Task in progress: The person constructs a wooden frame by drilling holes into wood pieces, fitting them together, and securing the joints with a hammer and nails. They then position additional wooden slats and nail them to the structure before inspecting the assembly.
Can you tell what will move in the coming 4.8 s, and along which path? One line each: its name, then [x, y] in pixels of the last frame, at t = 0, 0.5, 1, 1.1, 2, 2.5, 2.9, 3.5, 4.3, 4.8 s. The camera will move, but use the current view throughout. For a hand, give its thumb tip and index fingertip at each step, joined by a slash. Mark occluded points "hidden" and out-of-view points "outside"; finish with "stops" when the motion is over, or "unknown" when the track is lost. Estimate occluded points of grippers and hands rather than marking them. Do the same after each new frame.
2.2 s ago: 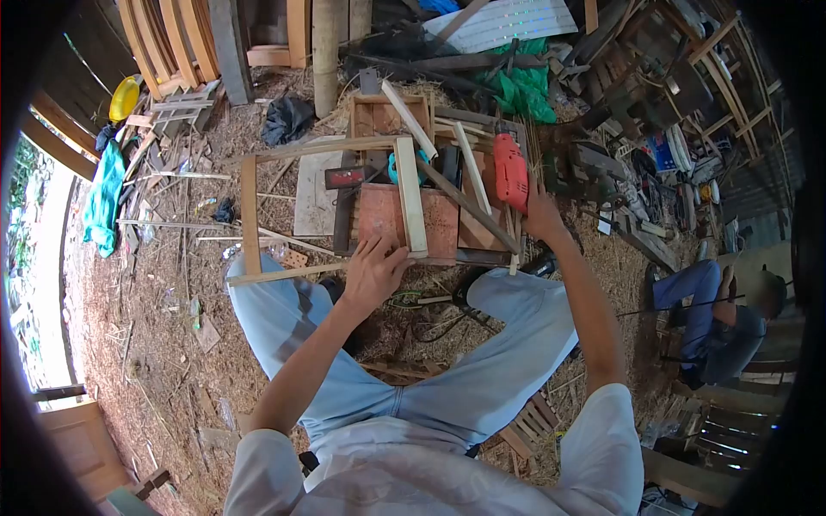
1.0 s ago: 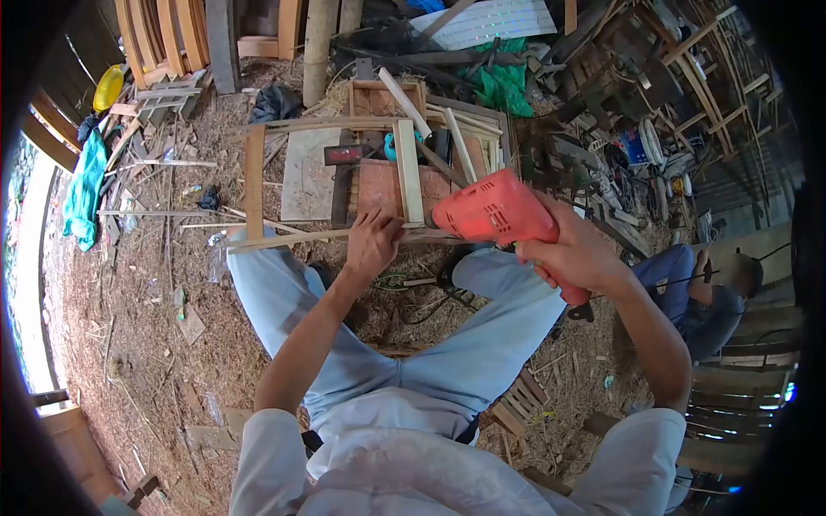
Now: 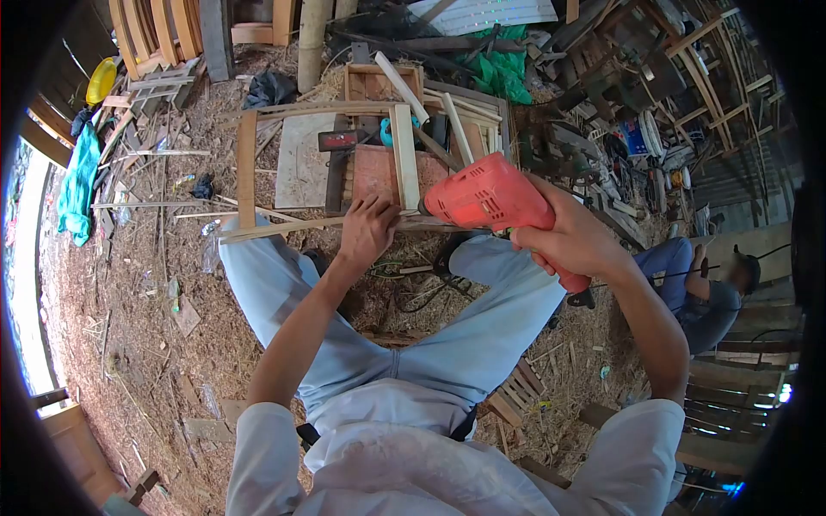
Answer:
red electric drill: [501, 201] [501, 202] [501, 212] [502, 211] [495, 203] [497, 205] [495, 203] [497, 204] [490, 214] [489, 216]
right hand: [520, 236]/[510, 182] [520, 236]/[509, 182] [517, 245]/[510, 186] [518, 247]/[511, 188] [516, 240]/[510, 180] [516, 244]/[509, 183] [515, 243]/[508, 183] [515, 241]/[510, 181] [508, 250]/[503, 187] [507, 251]/[499, 188]

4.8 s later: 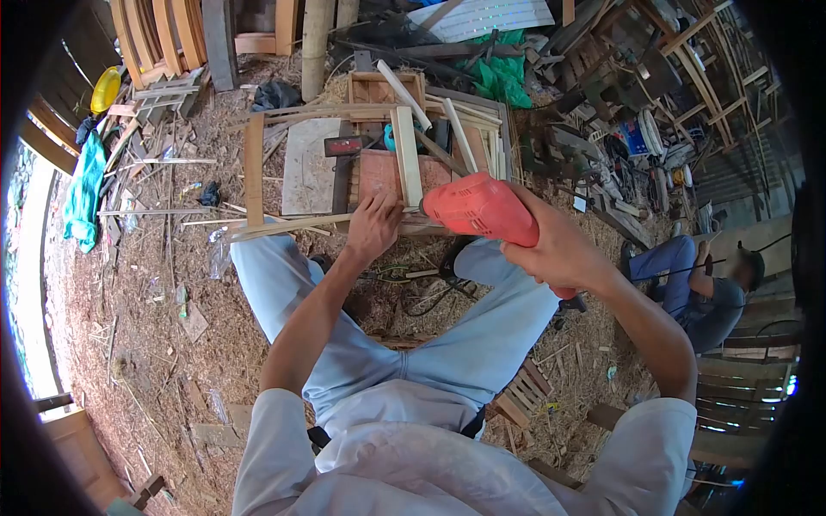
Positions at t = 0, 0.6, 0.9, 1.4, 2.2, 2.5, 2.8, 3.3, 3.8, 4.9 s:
red electric drill: [490, 213] [489, 212] [487, 209] [485, 210] [481, 208] [481, 206] [480, 206] [476, 195] [536, 145] [495, 161]
right hand: [509, 246]/[500, 187] [508, 244]/[496, 180] [508, 242]/[492, 182] [507, 245]/[492, 187] [504, 241]/[486, 183] [503, 238]/[486, 183] [503, 235]/[482, 177] [497, 223]/[479, 158] [547, 178]/[554, 128] [505, 180]/[522, 154]

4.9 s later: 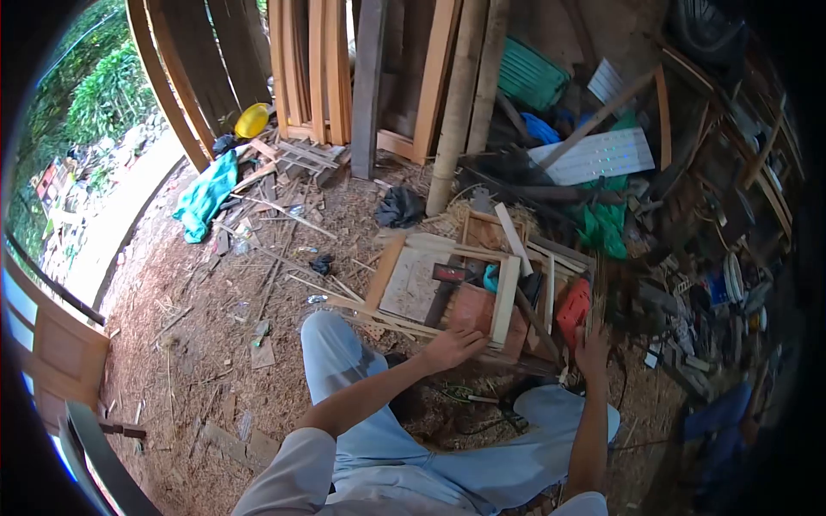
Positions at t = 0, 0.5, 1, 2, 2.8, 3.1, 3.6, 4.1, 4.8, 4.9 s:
wooden frame with pale crosspiece: [441, 288] [450, 297] [429, 299] [435, 289] [431, 277] [434, 270] [422, 271] [416, 278] [402, 290] [400, 292]
wooden frame with brown crosspieces: hidden [451, 304] [433, 312] [442, 296] [442, 289] [443, 286] [440, 287] [438, 289] [438, 296] [439, 298]
wooden-handled hammer: [534, 319] [534, 319] [534, 319] [534, 319] [534, 319] [534, 319] [534, 319] [501, 304] [451, 282] [446, 283]
left hand: [471, 350]/[486, 335] [471, 346]/[486, 332] [446, 329]/[444, 312] [435, 301]/[441, 306] [430, 273]/[436, 283] [431, 271]/[438, 277] [418, 265]/[426, 277] [412, 267]/[425, 269] [412, 302]/[412, 272] [409, 302]/[411, 271]
right hand: [577, 330]/[597, 309] [512, 322]/[508, 318] [464, 298]/[458, 301] [449, 319]/[454, 314] [510, 241]/[510, 243] [505, 247]/[506, 249] [509, 238]/[510, 240] [505, 244]/[507, 243] [442, 284]/[447, 280] [441, 281]/[444, 281]

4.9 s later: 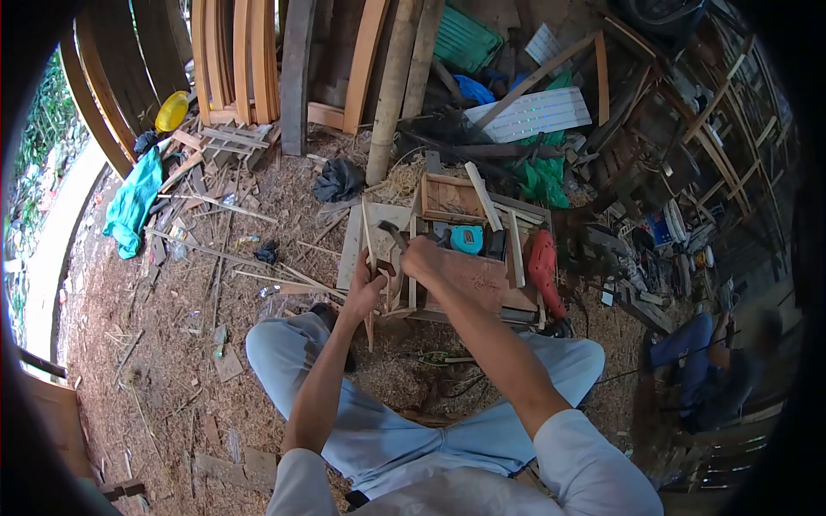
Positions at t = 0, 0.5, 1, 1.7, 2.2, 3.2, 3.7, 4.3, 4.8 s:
wooden frame with pale crosspiece: [369, 268] [358, 259] [371, 154] [415, 254] [396, 268] [411, 256] [419, 228] [412, 252] [409, 252]
wooden frame with brown crosspieces: [412, 268] [404, 273] [446, 249] [452, 279] [442, 275] [432, 265] [444, 236] [436, 257] [433, 256]
wooden-handled hammer: [409, 252] [418, 251] [531, 283] [561, 286] [556, 259] [579, 275] [593, 282] [593, 310] [572, 312]
pale wooden slat: [484, 196] [484, 196] [484, 196] [484, 196] [484, 196] [519, 232] [525, 231] [531, 264] [517, 261]
left hand: [382, 277]/[376, 245] [376, 281]/[368, 250] [439, 190]/[415, 116] [464, 305]/[486, 274] [462, 309]/[465, 280] [451, 320]/[477, 311] [467, 296]/[487, 282] [470, 296]/[470, 269] [470, 297]/[472, 275]
right hand: [407, 250]/[408, 249] [399, 236]/[400, 232] [458, 209]/[463, 208] [493, 266]/[497, 266] [508, 225]/[509, 228] [521, 246]/[524, 256] [526, 254]/[527, 258] [504, 279]/[505, 278] [495, 286]/[502, 279]

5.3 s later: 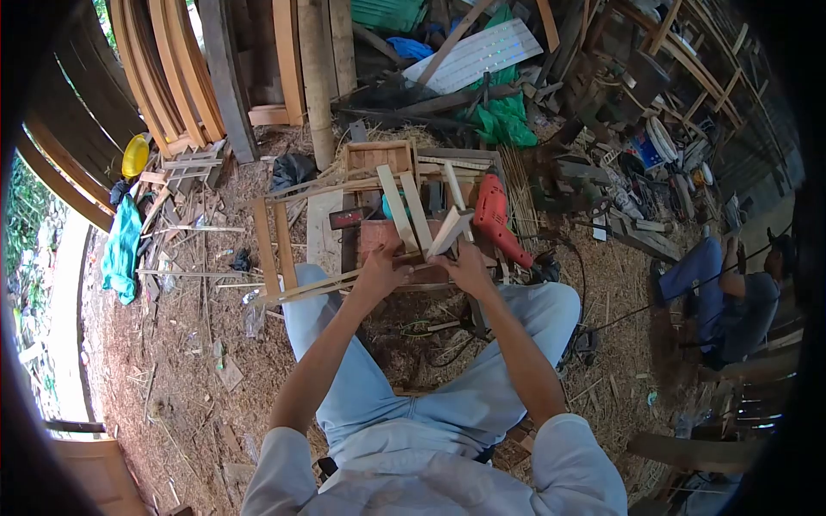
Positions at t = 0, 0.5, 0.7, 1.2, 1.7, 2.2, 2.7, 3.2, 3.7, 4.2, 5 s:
wooden frame with pale crosspiece: [333, 232] [331, 232] [332, 231] [339, 193] [363, 165] [357, 161] [356, 169] [351, 172] [347, 181] [343, 166] [345, 168]
wooden-handled hammer: [471, 271] [469, 274] [469, 271] hidden hidden hidden hidden [483, 234] [476, 239] [471, 238] [484, 241]
left hand: [409, 266]/[402, 242] [409, 265]/[402, 241] [402, 260]/[394, 241] [409, 206]/[408, 199] [450, 217]/[446, 206] [447, 221]/[451, 205] [448, 218]/[449, 203] [446, 215]/[445, 202] [438, 212]/[433, 204] [431, 211]/[427, 205] [437, 214]/[437, 205]
right hand: [431, 257]/[443, 237] [428, 259]/[442, 235] [429, 258]/[445, 235] [427, 257]/[444, 237] [425, 258]/[443, 236] [427, 257]/[443, 235] [430, 257]/[443, 234] [458, 216]/[453, 214] [454, 216]/[449, 216] [446, 214]/[444, 208] [455, 216]/[453, 209]

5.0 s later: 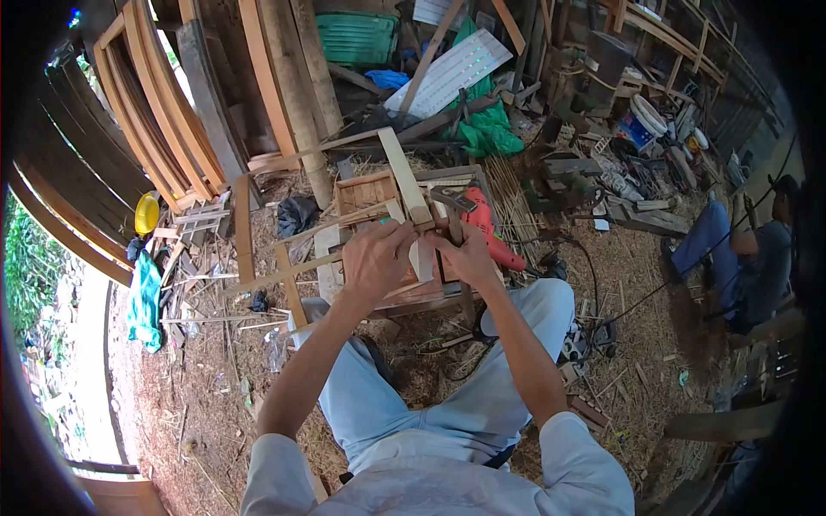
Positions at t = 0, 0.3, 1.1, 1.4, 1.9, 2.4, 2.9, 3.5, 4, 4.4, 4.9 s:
wooden-handled hammer: [461, 252] [460, 250] [456, 228] [450, 226] [469, 255] [488, 261] [475, 237] [486, 260] [487, 265] [464, 227] [460, 230]
left hand: [410, 234]/[409, 226] [406, 236]/[405, 229] [401, 240]/[402, 232] [398, 244]/[397, 239] [410, 244]/[410, 231] stops
right hand: [429, 233]/[427, 227] [431, 230]/[428, 231] [430, 235]/[433, 227] [429, 237]/[432, 235] [437, 228]/[436, 228] [454, 216]/[454, 221] [445, 211]/[442, 209] [447, 215]/[449, 215] [452, 222]/[450, 223] [435, 223]/[436, 214] [430, 211]/[436, 201]

